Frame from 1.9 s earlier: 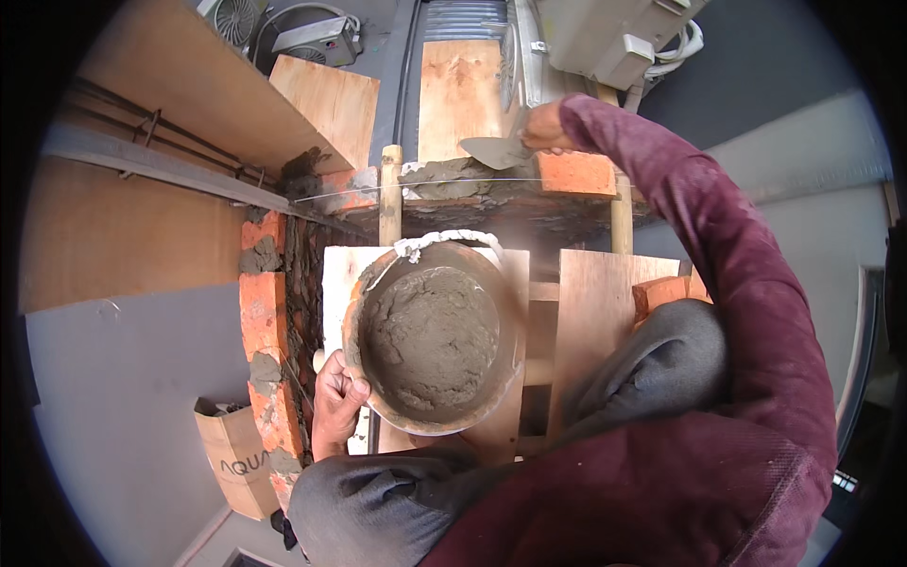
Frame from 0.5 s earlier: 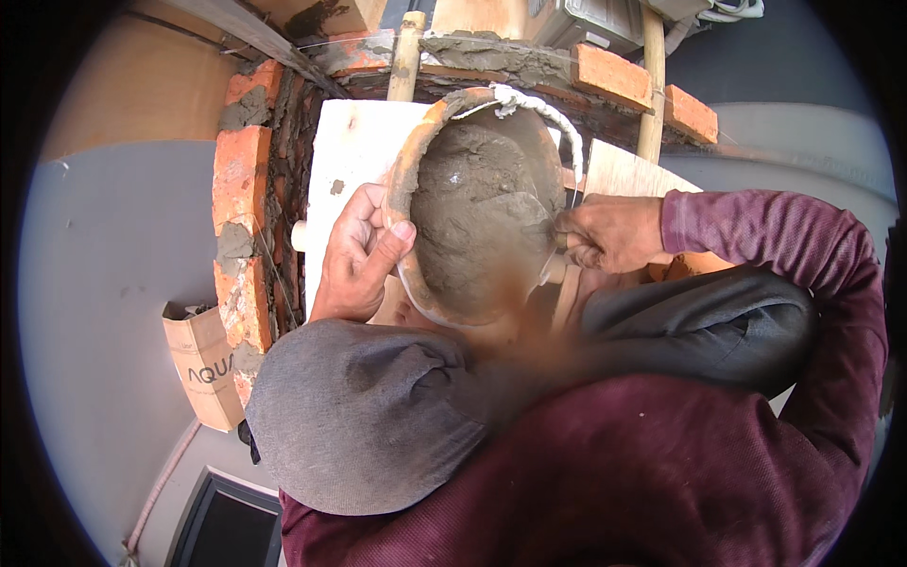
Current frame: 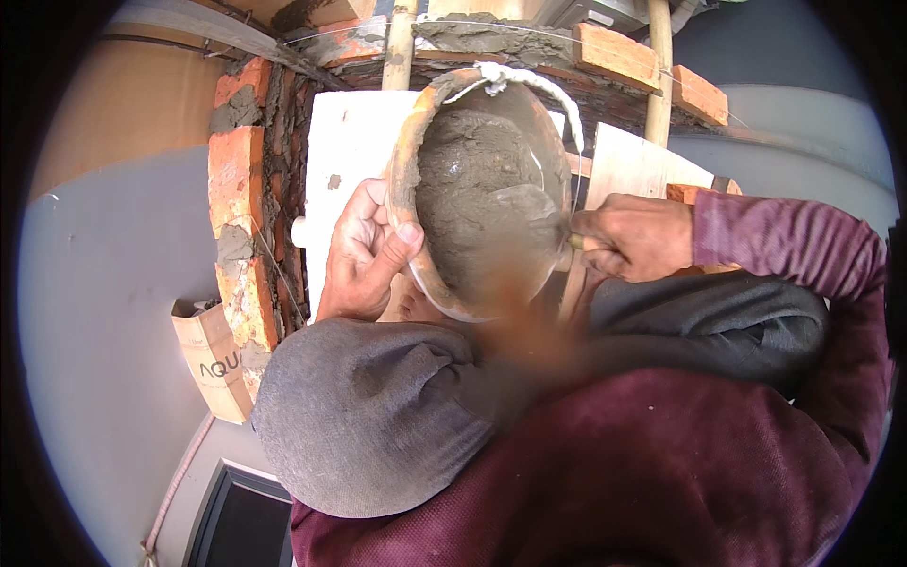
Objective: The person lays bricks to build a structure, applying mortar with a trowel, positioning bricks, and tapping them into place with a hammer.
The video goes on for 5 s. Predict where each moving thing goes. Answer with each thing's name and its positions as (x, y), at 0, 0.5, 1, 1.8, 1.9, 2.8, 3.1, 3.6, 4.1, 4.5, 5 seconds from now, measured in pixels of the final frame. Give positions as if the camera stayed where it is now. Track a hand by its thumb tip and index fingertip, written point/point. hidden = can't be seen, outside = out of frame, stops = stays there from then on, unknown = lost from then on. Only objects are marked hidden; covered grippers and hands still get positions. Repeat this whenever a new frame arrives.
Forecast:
mortar bucket: (482, 196) (444, 181) (427, 185) (414, 209) stops
wooden-handled trowel: (527, 215) (505, 180) (491, 165) outside outside (515, 58) (482, 28) (476, 39) (488, 51) (522, 60) (530, 62)
left hand: (416, 222)/(411, 196) (347, 234)/(345, 210) (330, 241)/(335, 213) (309, 278)/(323, 264) (309, 280)/(324, 268) (307, 310)/(320, 308) (225, 472)/(225, 377) (330, 475)/(221, 394) (298, 476)/(208, 371) (329, 481)/(215, 387) (300, 456)/(212, 375)
right hand: (593, 253)/(591, 247) (582, 228)/(579, 211) (567, 205)/(570, 200) (567, 34)/(573, 42) (544, 13)/(552, 14) (573, 71)/(591, 90) (517, 54)/(533, 66) (506, 71)/(522, 83) (519, 93)/(526, 99) (548, 95)/(562, 101) (570, 95)/(580, 89)

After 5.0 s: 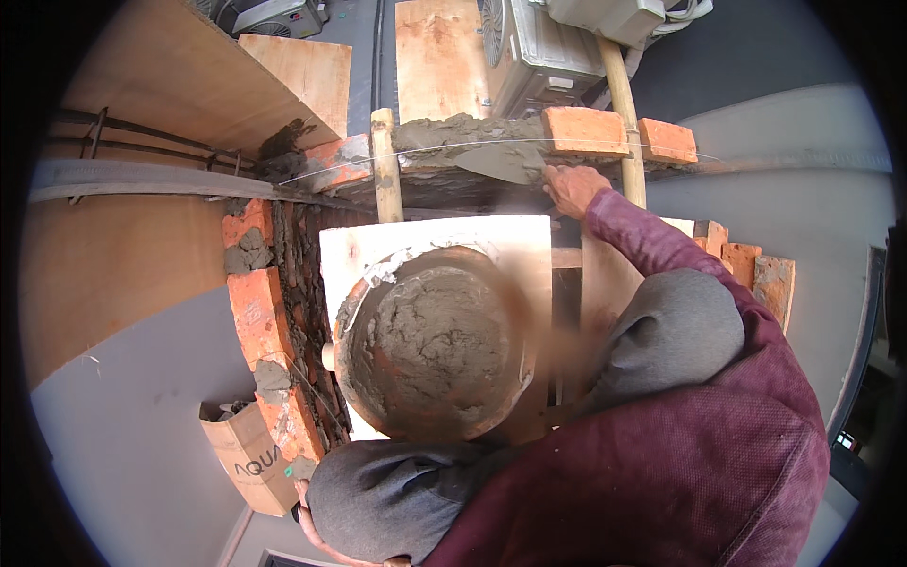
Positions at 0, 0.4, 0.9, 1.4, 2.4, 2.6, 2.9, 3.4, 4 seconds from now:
wooden-handled trowel: (507, 162) (477, 95) (506, 113) (516, 159) (571, 179) (484, 259) (438, 321) (441, 324) (446, 327)
right hand: (548, 188)/(557, 178) (549, 134)/(539, 110) (553, 137)/(541, 116) (566, 203)/(569, 186) (677, 229)/(666, 207) (621, 276)/(595, 246) (533, 310)/(524, 284) (756, 335)/(766, 311) (767, 380)/(789, 357)

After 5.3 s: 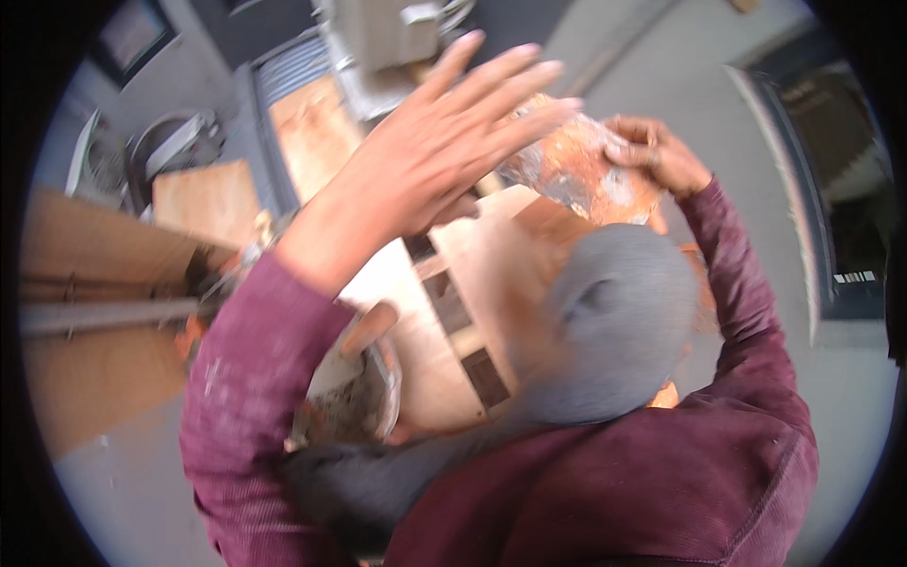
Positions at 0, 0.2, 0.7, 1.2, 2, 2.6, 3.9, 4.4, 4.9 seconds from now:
red brick with gray patches: (584, 167) (440, 168) (162, 397) (126, 421) (59, 409) (278, 155) (337, 192) (336, 197) (338, 203)
metal-handled hammer: hidden hidden (315, 504) (367, 482) (208, 527) (491, 129) (338, 75) (331, 121) (335, 115)
left hand: (473, 169)/(571, 102) (383, 201)/(422, 79) (165, 365)/(90, 309) (143, 410)/(94, 393) unknown
right hand: (605, 151)/(590, 140) (416, 127)/(386, 119) (324, 434)/(297, 428) (368, 466)/(362, 466) (243, 545)/(226, 526) (461, 115)/(475, 140) (347, 97)/(348, 94) (338, 146)/(334, 138) (345, 140)/(347, 134)

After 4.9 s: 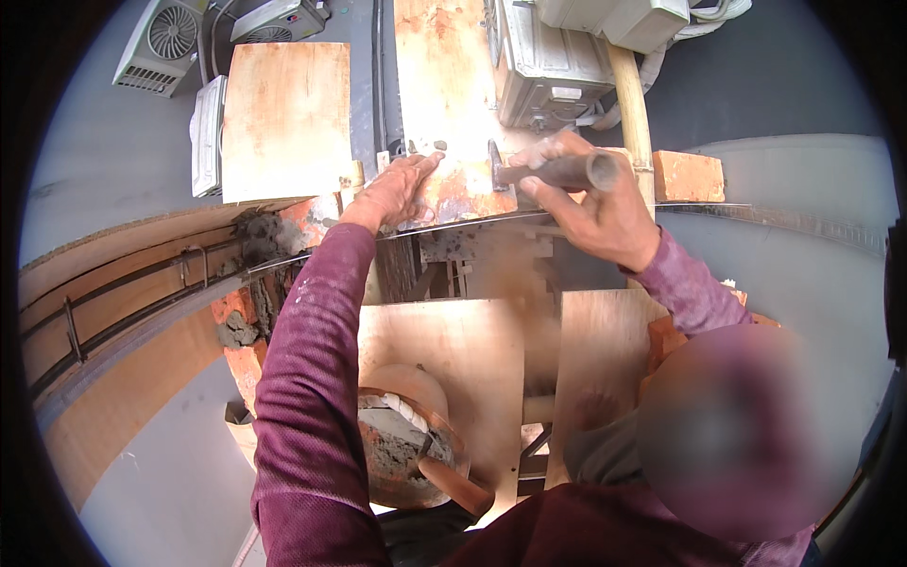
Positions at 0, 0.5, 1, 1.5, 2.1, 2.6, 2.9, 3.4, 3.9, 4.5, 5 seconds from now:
metal-handled hammer: (546, 173) (552, 193) (526, 180) (528, 182) (548, 179) (521, 179) (504, 172) (439, 220) (415, 244) (456, 225) (476, 233)
left hand: (423, 218)/(436, 154) (424, 221)/(439, 157) (426, 209)/(437, 148) (426, 213)/(440, 157) (426, 215)/(441, 162) (425, 213)/(441, 159) (410, 194)/(420, 140) (393, 187)/(394, 163) (383, 185)/(377, 178) (394, 181)/(397, 159) (416, 194)/(418, 153)
right hand: (529, 184)/(535, 171) (532, 208)/(526, 185) (519, 194)/(523, 174) (520, 191)/(518, 176) (532, 195)/(528, 172) (507, 193)/(507, 180) (487, 182)/(496, 173) (442, 188)/(464, 179) (415, 179)/(426, 165) (476, 173)/(487, 179) (506, 183)/(513, 183)

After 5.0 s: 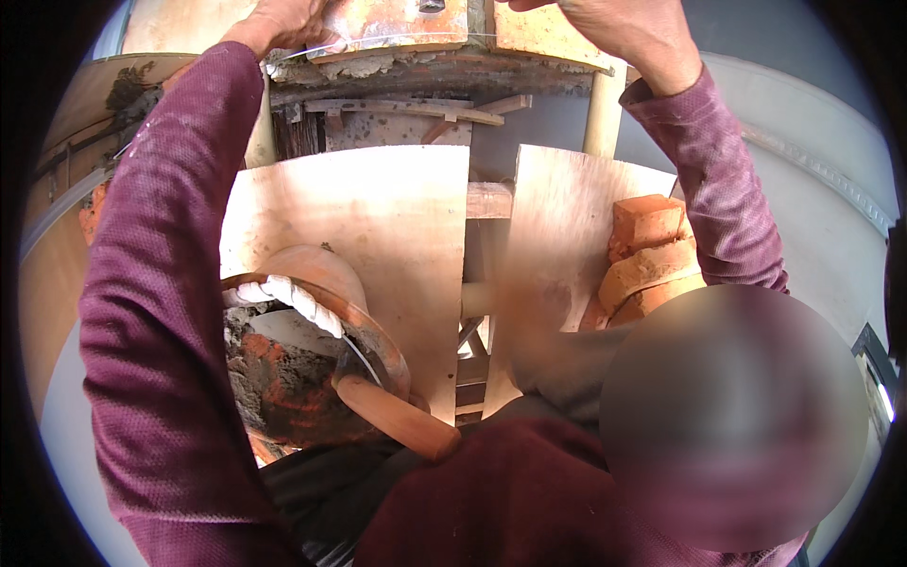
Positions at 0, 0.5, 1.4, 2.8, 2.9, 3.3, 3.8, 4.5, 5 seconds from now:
wooden-handled trowel: (309, 344) (309, 344) (309, 344) (305, 465) (310, 505) (372, 135) (337, 110) (403, 85) (369, 194)
red brick with gray patches: (394, 26) (384, 32) (384, 22) (374, 23) stops
metal-handled hammer: (432, 6) (445, 19) outside (448, 269) stops
left hand: (324, 42)/outside (325, 42)/(331, 7) (325, 45)/outside (91, 292)/(98, 186) (74, 330)/(77, 229) (119, 505)/(90, 373) (174, 519)/(151, 413) (158, 486)/(147, 392) (143, 450)/(140, 372)
right hand: outside outside outside (494, 467)/(440, 387) (623, 450)/(539, 386) (476, 148)/(468, 128) (409, 116)/(396, 102) (479, 103)/(475, 90) (569, 193)/(557, 163)

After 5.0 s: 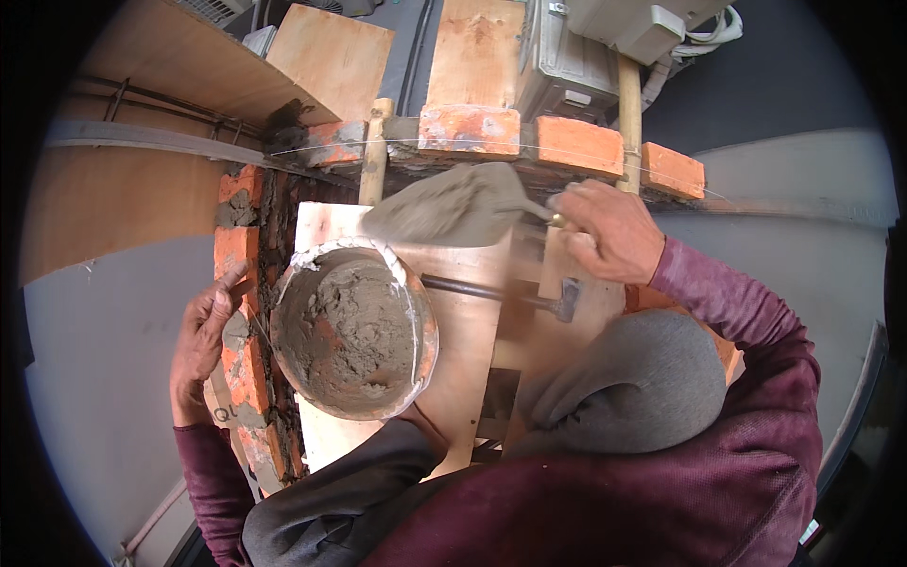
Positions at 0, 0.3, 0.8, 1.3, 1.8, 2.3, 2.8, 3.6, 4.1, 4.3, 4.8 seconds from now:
wooden-handled trowel: (453, 207) (429, 236) (526, 88) (476, 101) (454, 98) (445, 93) (405, 77) (336, 108) (459, 169) (472, 159) (513, 179)
left hand: (224, 289)/(245, 266) (229, 272)/(242, 246) (464, 226)/(460, 187) (478, 182)/(468, 145) (483, 186)/(472, 146) unknown
right hand: (573, 235)/(564, 213) (532, 242)/(496, 219) (553, 95)/(551, 91) (518, 113)/(511, 104) (501, 96)/(500, 95) (497, 102)/(492, 102) (471, 93)/(471, 92) (404, 109)/(395, 101) (503, 185)/(504, 169) (508, 191)/(503, 166) (575, 228)/(572, 200)

